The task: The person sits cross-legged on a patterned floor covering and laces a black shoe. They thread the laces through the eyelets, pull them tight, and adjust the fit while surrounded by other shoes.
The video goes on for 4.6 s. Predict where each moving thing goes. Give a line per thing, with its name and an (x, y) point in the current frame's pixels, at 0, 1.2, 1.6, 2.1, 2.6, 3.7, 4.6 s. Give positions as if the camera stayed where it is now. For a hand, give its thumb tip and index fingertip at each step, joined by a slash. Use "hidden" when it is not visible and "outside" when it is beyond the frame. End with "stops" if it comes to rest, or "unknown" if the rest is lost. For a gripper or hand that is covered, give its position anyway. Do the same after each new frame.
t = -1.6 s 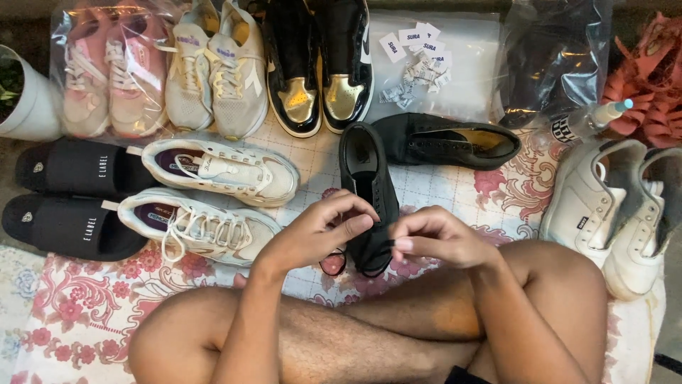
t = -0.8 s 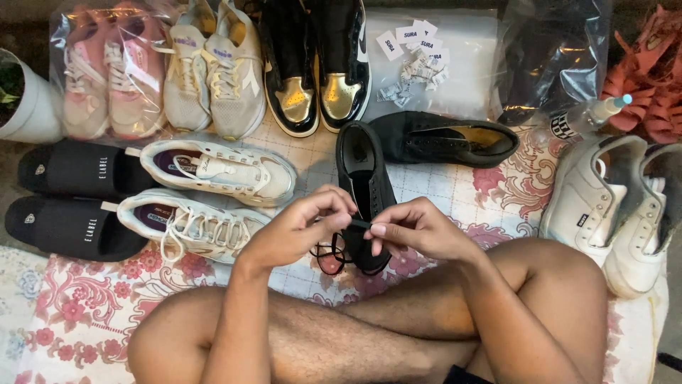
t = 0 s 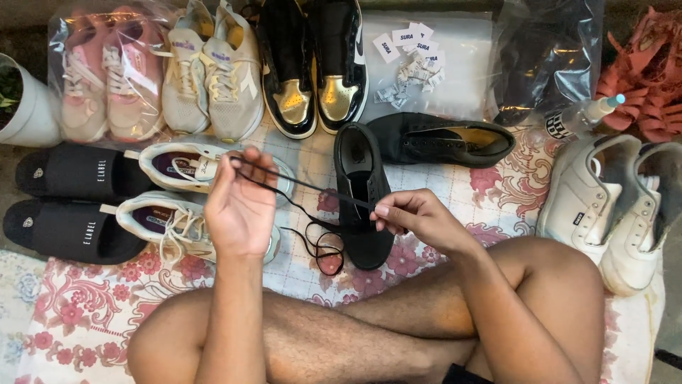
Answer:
black shoelace: (318, 208) (347, 233) (335, 222) (338, 248) (344, 253) (339, 252) (307, 216)
left hand: (223, 159)/(233, 160) (354, 208)/(352, 218) (316, 210)/(317, 223) (347, 236)/(346, 227) (364, 249)/(358, 254) (362, 211)/(367, 203) (363, 228)/(373, 210)
right hand: (381, 209)/(375, 219) (378, 212)/(373, 221) (397, 212)/(396, 224) (382, 233)/(382, 230) (378, 241)/(381, 233) (389, 223)/(387, 217) (396, 222)/(393, 194)

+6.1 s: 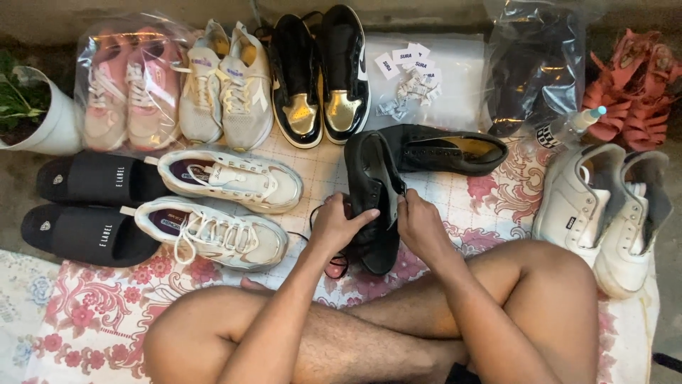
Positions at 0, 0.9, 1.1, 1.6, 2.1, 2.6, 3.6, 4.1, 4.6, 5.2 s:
black sneaker: (373, 201) (367, 185) (362, 185) (359, 188) (361, 199) (360, 210) (350, 216) stops
black shoelace: (337, 261) (380, 222) (378, 223) (382, 225) (386, 225) (387, 232) (406, 291) (483, 249) (429, 219) (428, 220)
left hand: (377, 208)/(349, 206) (363, 207)/(349, 197) (361, 205)/(346, 199) (357, 203)/(335, 155) (358, 211)/(371, 181) (364, 224)/(366, 199) (373, 216)/(354, 211) (373, 217)/(354, 212) (371, 217)/(356, 217) (368, 214)/(362, 227)
right hand: (402, 200)/(403, 212) (398, 187)/(391, 199) (399, 191)/(394, 202) (390, 196)/(386, 206) (392, 203)/(385, 188) (394, 211)/(392, 203) (465, 313)/(448, 325) (656, 217)/(649, 202) (538, 152)/(536, 148) (568, 142)/(562, 142)

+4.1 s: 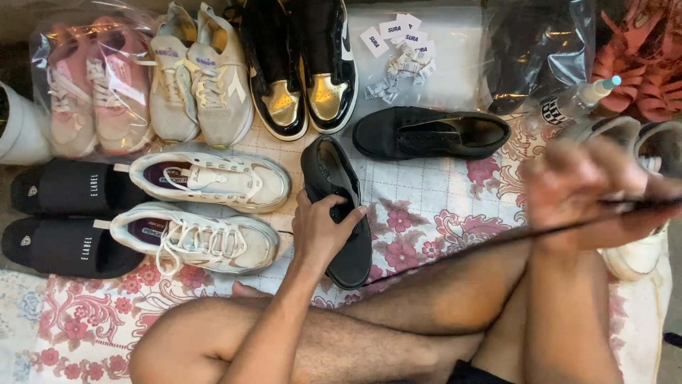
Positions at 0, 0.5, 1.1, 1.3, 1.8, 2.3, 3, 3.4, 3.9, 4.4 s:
black shoelace: (480, 245) (421, 211) (421, 211) (412, 211) (449, 179) (440, 182) (432, 192) (428, 192) stops
left hand: (363, 210)/(343, 205) (360, 211)/(345, 210) (357, 208)/(352, 221) (356, 206)/(352, 221) (357, 209)/(354, 223) (357, 208)/(355, 221) (351, 221)/(353, 218) (354, 225)/(355, 219) stops
right hand: (678, 205)/(670, 191) (541, 131)/(538, 127) (575, 118)/(568, 119) (492, 142)/(481, 153) (394, 182)/(387, 188) (375, 214)/(376, 208) (373, 220)/(376, 212) (371, 223)/(374, 215) (370, 229)/(374, 220) (371, 231)/(373, 222)

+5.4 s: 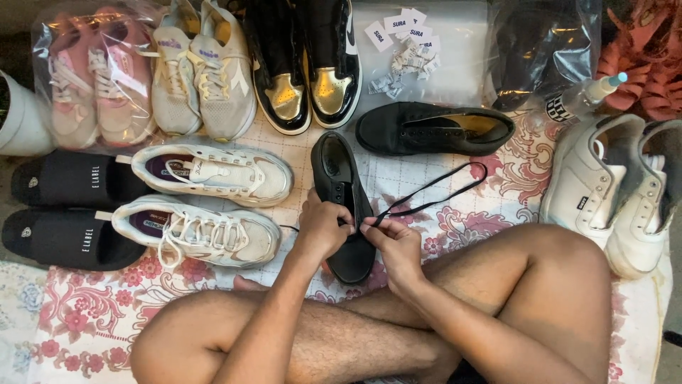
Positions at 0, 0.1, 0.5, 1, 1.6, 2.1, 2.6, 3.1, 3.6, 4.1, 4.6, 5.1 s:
black shoelace: (426, 194) (426, 194) (423, 194) (421, 195) (425, 193) (432, 188) (432, 187) (434, 187) (337, 229) (370, 227) (370, 227) (360, 229)
left hand: (352, 230)/(351, 226) (351, 229)/(352, 227) (345, 224)/(348, 231) (341, 214)/(340, 214) (341, 220)/(342, 221) (341, 218)/(343, 218) (341, 217)/(342, 216) (330, 221)/(331, 223) (295, 216)/(296, 215) (357, 221)/(358, 215) (364, 221)/(360, 221) (346, 208)/(342, 210)
right hand: (360, 229)/(364, 218) (355, 228)/(361, 218) (355, 224)/(361, 218) (357, 223)/(363, 216) (369, 216)/(379, 210) (388, 227)/(380, 211) (380, 239)/(385, 228) (381, 229)/(384, 225) (382, 227)/(385, 224) stops

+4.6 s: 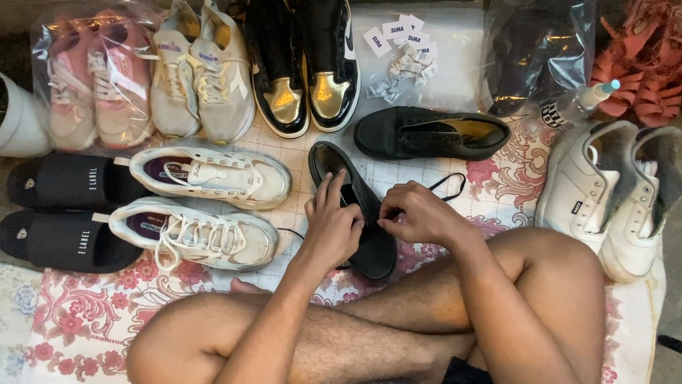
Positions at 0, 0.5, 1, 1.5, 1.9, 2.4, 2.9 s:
black shoelace: (369, 227) (359, 228) (339, 219) (362, 227) (368, 225) (387, 216) (395, 206)
left hand: (363, 221)/(359, 221) (346, 207)/(343, 210) (309, 177)/(317, 180) (357, 208)/(354, 199) (353, 222)/(356, 218) stops
right hand: (384, 223)/(389, 222) (384, 222)/(385, 221) (380, 221)/(384, 221) (380, 222)/(383, 221) (384, 221)/(383, 218) (408, 205)/(418, 204) (425, 171)/(437, 187)

